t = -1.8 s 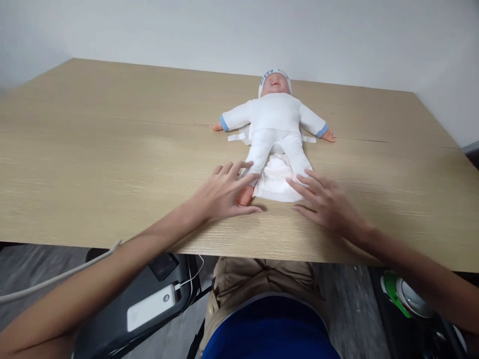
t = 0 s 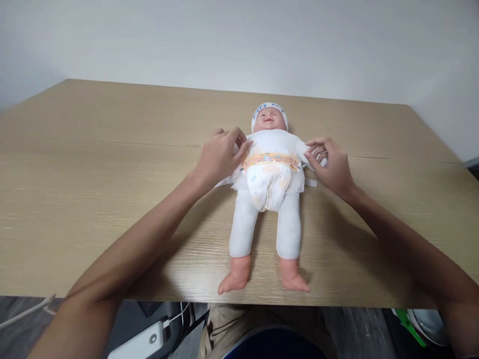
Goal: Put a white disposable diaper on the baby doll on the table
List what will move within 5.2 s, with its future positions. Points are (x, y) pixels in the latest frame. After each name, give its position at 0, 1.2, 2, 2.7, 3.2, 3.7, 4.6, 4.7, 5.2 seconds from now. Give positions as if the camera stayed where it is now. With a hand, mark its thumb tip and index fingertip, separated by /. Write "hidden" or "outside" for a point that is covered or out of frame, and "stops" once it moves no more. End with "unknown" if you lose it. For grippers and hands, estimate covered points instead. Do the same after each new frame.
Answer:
left hand: (253, 142)/(244, 149) (300, 186)/(294, 161) (299, 183)/(294, 153) (234, 172)/(236, 162) (233, 180)/(224, 181) (239, 162)/(228, 177) (266, 171)/(246, 165) (266, 171)/(247, 165) (265, 231)/(264, 229)
right hand: (305, 154)/(306, 148) (309, 176)/(319, 187) (295, 178)/(285, 164) (278, 163)/(269, 137) (235, 154)/(233, 158) (240, 171)/(246, 180) (257, 158)/(268, 165) (259, 159)/(269, 164) (270, 228)/(274, 234)

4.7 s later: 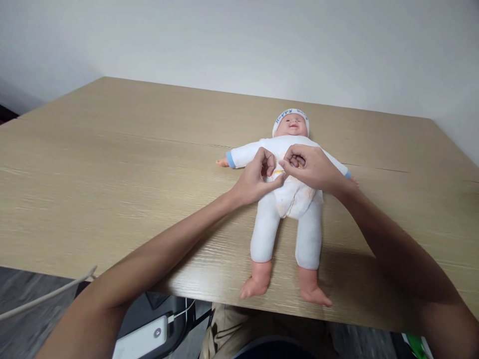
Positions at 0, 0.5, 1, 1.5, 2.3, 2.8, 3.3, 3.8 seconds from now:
left hand: (289, 176)/(270, 169) (286, 237)/(284, 234) (282, 211)/(268, 212) (281, 212)/(268, 218) (278, 213)/(266, 200) (280, 217)/(271, 209) (275, 213)/(264, 201) (268, 208)/(263, 203)
right hand: (282, 163)/(292, 169) (295, 234)/(299, 240) (295, 219)/(298, 218) (294, 226)/(290, 214) (299, 217)/(305, 213) (296, 219)/(301, 221) (300, 220)/(303, 216) (305, 226)/(305, 220)

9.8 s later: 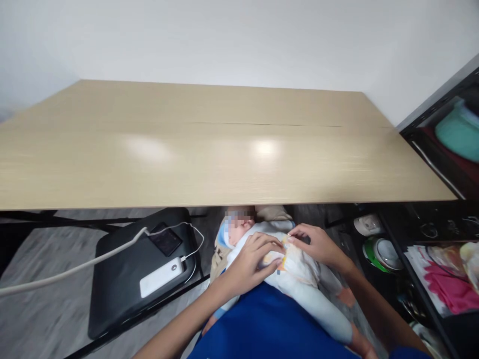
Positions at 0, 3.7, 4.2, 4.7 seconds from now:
baby doll in white outfit: (278, 267) (267, 269) stops
white disposable diaper: (292, 264) hidden hidden (269, 211)
left hand: (282, 262)/(286, 255) (326, 300)/(319, 270) (328, 304)/(319, 274) (327, 318)/(325, 284)

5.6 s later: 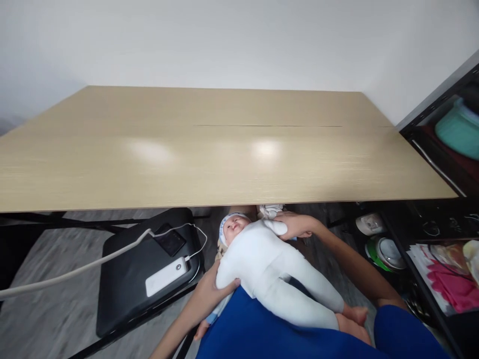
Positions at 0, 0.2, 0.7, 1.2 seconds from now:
baby doll in white outfit: (268, 267) (268, 270) (276, 263) (272, 197)
left hand: (237, 275)/(231, 261) (235, 287)/(235, 270) (220, 273)/(226, 248) (236, 184)/(237, 171)
right hand: (279, 239)/(273, 230) (281, 235)/(276, 230) (294, 213)/(286, 205) (295, 177)/(301, 178)

